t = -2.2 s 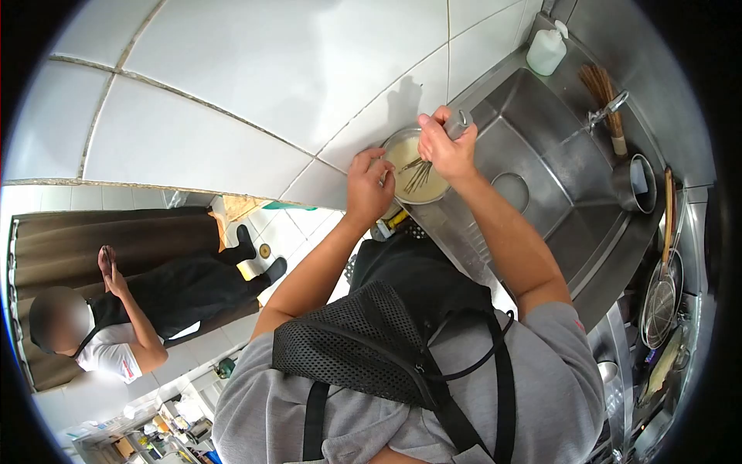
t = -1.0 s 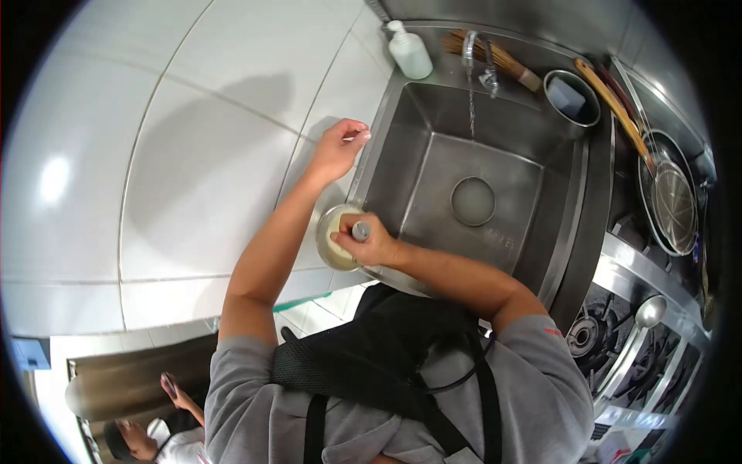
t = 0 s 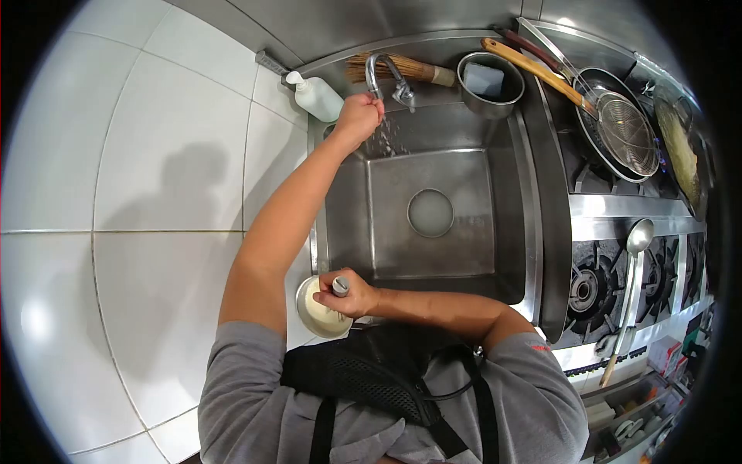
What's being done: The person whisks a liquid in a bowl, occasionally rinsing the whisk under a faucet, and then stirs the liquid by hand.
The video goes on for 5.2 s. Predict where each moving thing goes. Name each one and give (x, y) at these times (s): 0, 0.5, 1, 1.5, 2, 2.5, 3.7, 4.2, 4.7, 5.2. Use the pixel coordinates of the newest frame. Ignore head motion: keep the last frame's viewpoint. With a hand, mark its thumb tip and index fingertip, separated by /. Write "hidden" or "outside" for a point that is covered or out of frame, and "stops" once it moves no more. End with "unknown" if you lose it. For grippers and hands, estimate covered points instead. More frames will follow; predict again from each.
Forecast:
small metal bowl of pale batter: (325, 306) (325, 306) (321, 312) (328, 296) (328, 294) (330, 295) (333, 289) (330, 293) stops
metal wire whisk: (337, 296) (341, 298) (328, 311) (303, 316) (302, 306) (296, 305) (314, 303) (314, 294) (308, 294) (305, 297)
left hand: (382, 97)/(381, 108) (342, 153)/(332, 145) (310, 328)/(297, 322) (308, 321)/(305, 319) (309, 319)/(299, 314) (309, 320)/(302, 314) (312, 316)/(302, 310) (310, 319)/(305, 314) stops
right hand: (316, 294)/(335, 295) (319, 285)/(332, 290) (306, 291)/(322, 294) (271, 296)/(291, 302) (273, 278)/(289, 286) (266, 288)/(284, 291) (283, 273)/(302, 280) (279, 265)/(297, 270) (270, 271)/(284, 272) (269, 281)/(282, 280)

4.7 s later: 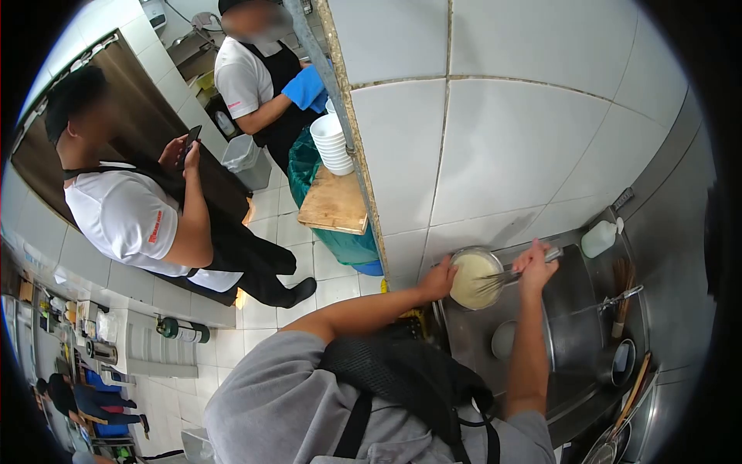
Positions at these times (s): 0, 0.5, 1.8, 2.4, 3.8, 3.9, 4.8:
right hand: (534, 237)/(534, 251) (530, 239)/(531, 251) (545, 236)/(541, 249) (536, 242)/(531, 258) (527, 251)/(528, 263) (548, 246)/(546, 259) (539, 245)/(537, 258)

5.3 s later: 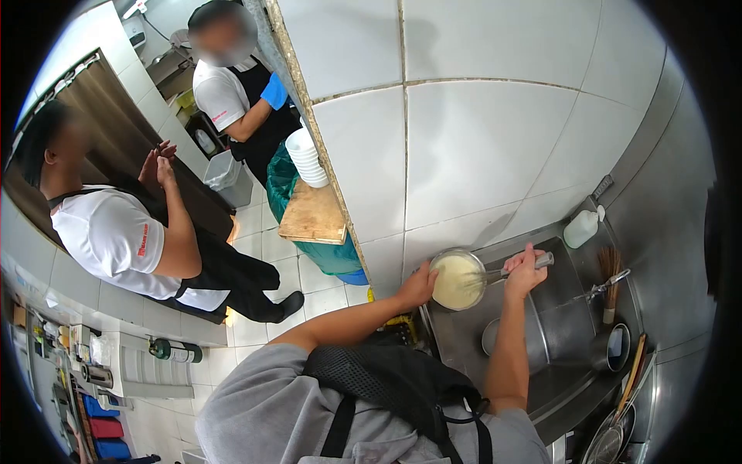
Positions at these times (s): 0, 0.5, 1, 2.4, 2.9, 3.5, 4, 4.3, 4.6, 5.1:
metal wire whisk: (503, 274) (490, 276) (490, 271) (490, 268) (490, 269) (472, 275) (465, 276) stops
right hand: (523, 243)/(522, 255) (509, 242)/(510, 253) (501, 239)/(502, 251) (511, 235)/(510, 252) (505, 232)/(507, 240) (487, 243)/(488, 253) (473, 246)/(478, 256) (471, 243)/(476, 256) stops

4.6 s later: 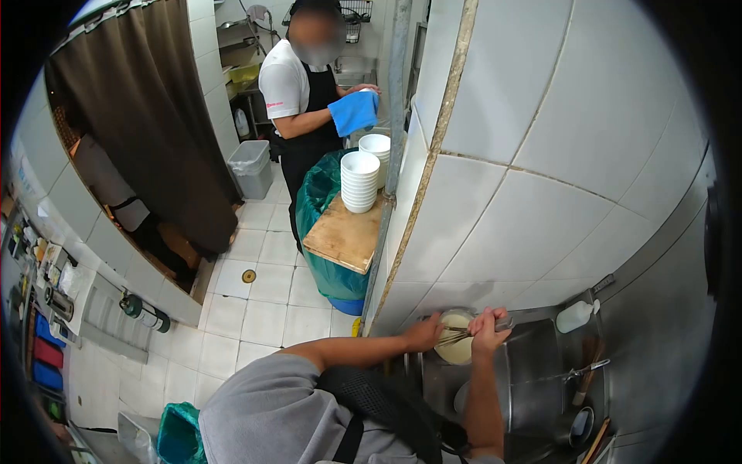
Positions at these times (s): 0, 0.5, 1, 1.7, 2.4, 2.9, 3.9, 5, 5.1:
metal wire whisk: (474, 331) (475, 331) (473, 331) (473, 319) (497, 332) (493, 331) (499, 332) (506, 338) (501, 333)
right hand: (488, 304)/(490, 316) (492, 304)/(493, 315) (485, 308)/(488, 316) (496, 291)/(485, 301) (523, 308)/(517, 321) (520, 304)/(517, 316) (529, 310)/(523, 322) (529, 315)/(525, 328) (527, 316)/(520, 327)

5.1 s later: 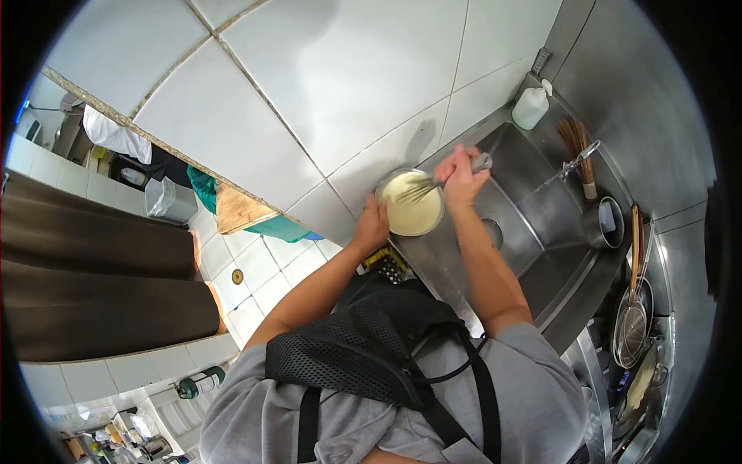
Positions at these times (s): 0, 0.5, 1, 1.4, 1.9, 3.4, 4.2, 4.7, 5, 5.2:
metal wire whisk: (442, 180) (444, 189) (444, 187) (445, 189) (446, 173) (439, 188) (451, 181) (449, 182) (451, 189) (448, 199)
right hand: (459, 142)/(459, 160) (452, 150)/(459, 166) (433, 157)/(447, 170) (441, 155)/(453, 168) (439, 140)/(447, 155) (439, 143)/(446, 166) (454, 140)/(459, 159) (454, 135)/(460, 153) (464, 174)/(467, 166) (500, 189)/(500, 186)

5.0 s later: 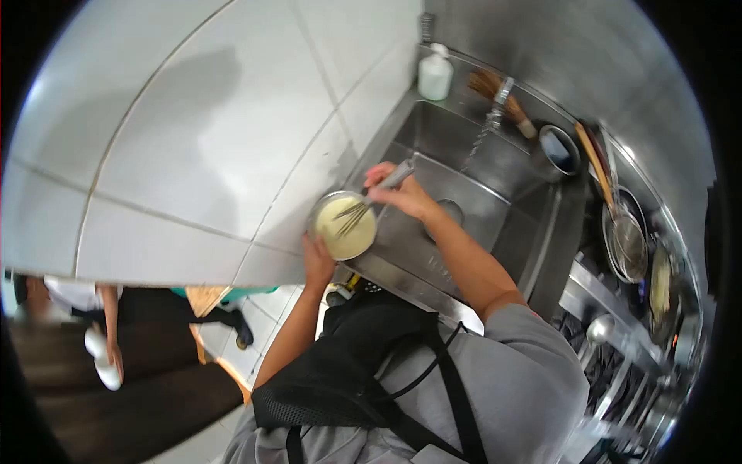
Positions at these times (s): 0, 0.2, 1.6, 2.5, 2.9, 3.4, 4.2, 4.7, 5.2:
small metal bowl of pale batter: (344, 225) (342, 225) (349, 225) (436, 269) (455, 279) (454, 280) (435, 272) (390, 251) (344, 227)
metal wire whisk: (372, 198) (380, 205) (390, 227) (460, 313) (496, 325) (489, 335) (482, 306) (425, 276) (372, 217)
left hand: (319, 234)/(311, 229) (318, 229)/(316, 223) (329, 227)/(325, 213) (427, 266)/(421, 241) (448, 281)/(444, 257) (481, 257)/(478, 255) (430, 252)/(434, 249) (364, 239)/(364, 234) (318, 227)/(316, 224)
right hand: (377, 179)/(379, 169) (427, 173)/(427, 169) (408, 260)/(423, 234) (474, 307)/(468, 315) (516, 323)/(510, 331) (504, 332)/(496, 342) (494, 290)/(488, 290) (457, 249)/(455, 262) (388, 175)/(390, 197)

